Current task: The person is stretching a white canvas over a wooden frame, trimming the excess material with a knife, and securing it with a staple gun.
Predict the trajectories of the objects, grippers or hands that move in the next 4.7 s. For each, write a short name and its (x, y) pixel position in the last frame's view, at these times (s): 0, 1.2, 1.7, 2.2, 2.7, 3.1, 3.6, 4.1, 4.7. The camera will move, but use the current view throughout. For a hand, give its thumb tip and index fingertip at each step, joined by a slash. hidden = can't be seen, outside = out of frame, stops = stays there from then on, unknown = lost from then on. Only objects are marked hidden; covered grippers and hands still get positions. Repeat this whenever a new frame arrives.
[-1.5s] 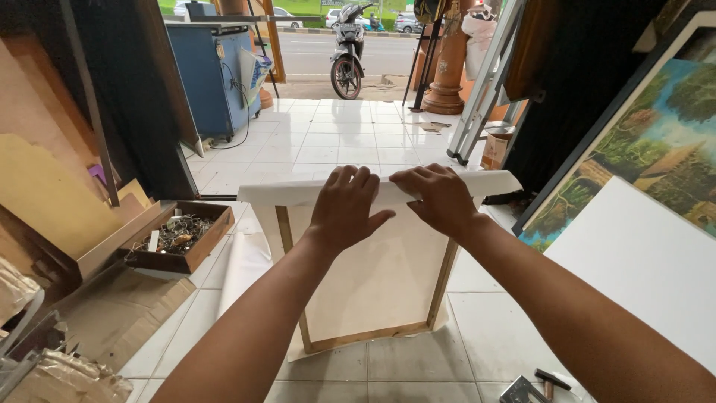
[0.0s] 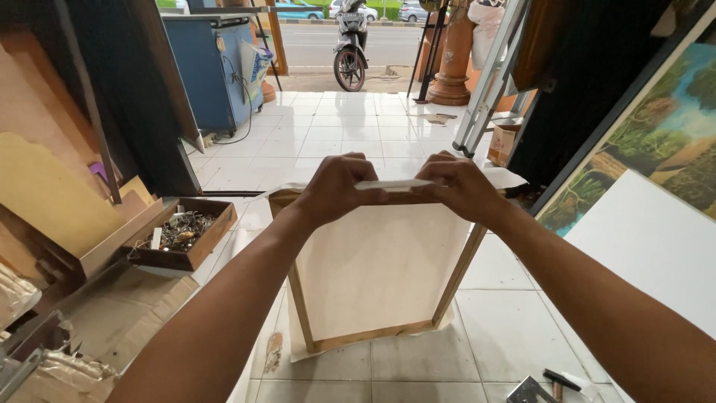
metal staple gun: (529, 394) (529, 394) (529, 394) (529, 394) outside outside (460, 345) (417, 318) (412, 261)
left hand: (387, 195)/(374, 193) (390, 186)/(378, 170) (384, 191)/(379, 183) (392, 185)/(376, 180) (386, 184)/(375, 181) (389, 189)/(377, 181) (381, 190)/(369, 185) stops
right hand: (417, 188)/(415, 189) (411, 204)/(400, 197) (417, 206)/(396, 197) (483, 331)/(484, 319) outside outside (465, 329)/(442, 332) (436, 272)/(415, 241) (428, 223)/(422, 199)

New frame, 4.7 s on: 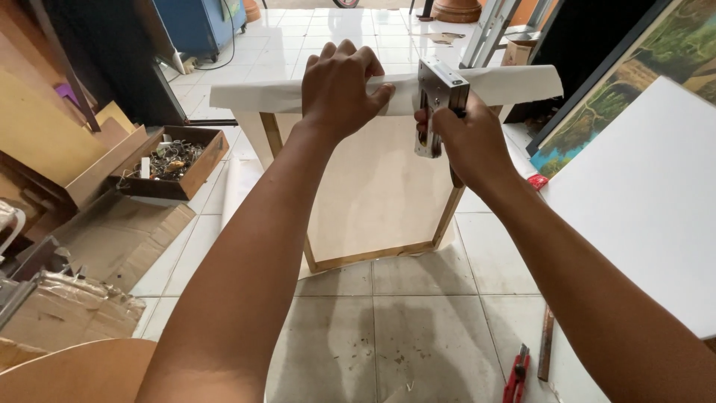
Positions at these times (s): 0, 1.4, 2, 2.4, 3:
metal staple gun: (441, 110) (470, 38) (453, 72) (425, 53) (450, 53)
left hand: (386, 85)/(369, 79) (386, 94)/(373, 85) (374, 96)/(373, 82) (371, 102)/(374, 84) (372, 110)/(373, 90)
right hand: (441, 118)/(433, 95) (411, 132)/(415, 133) (404, 160)/(407, 155) (395, 144)/(402, 143) (400, 147)/(403, 154)

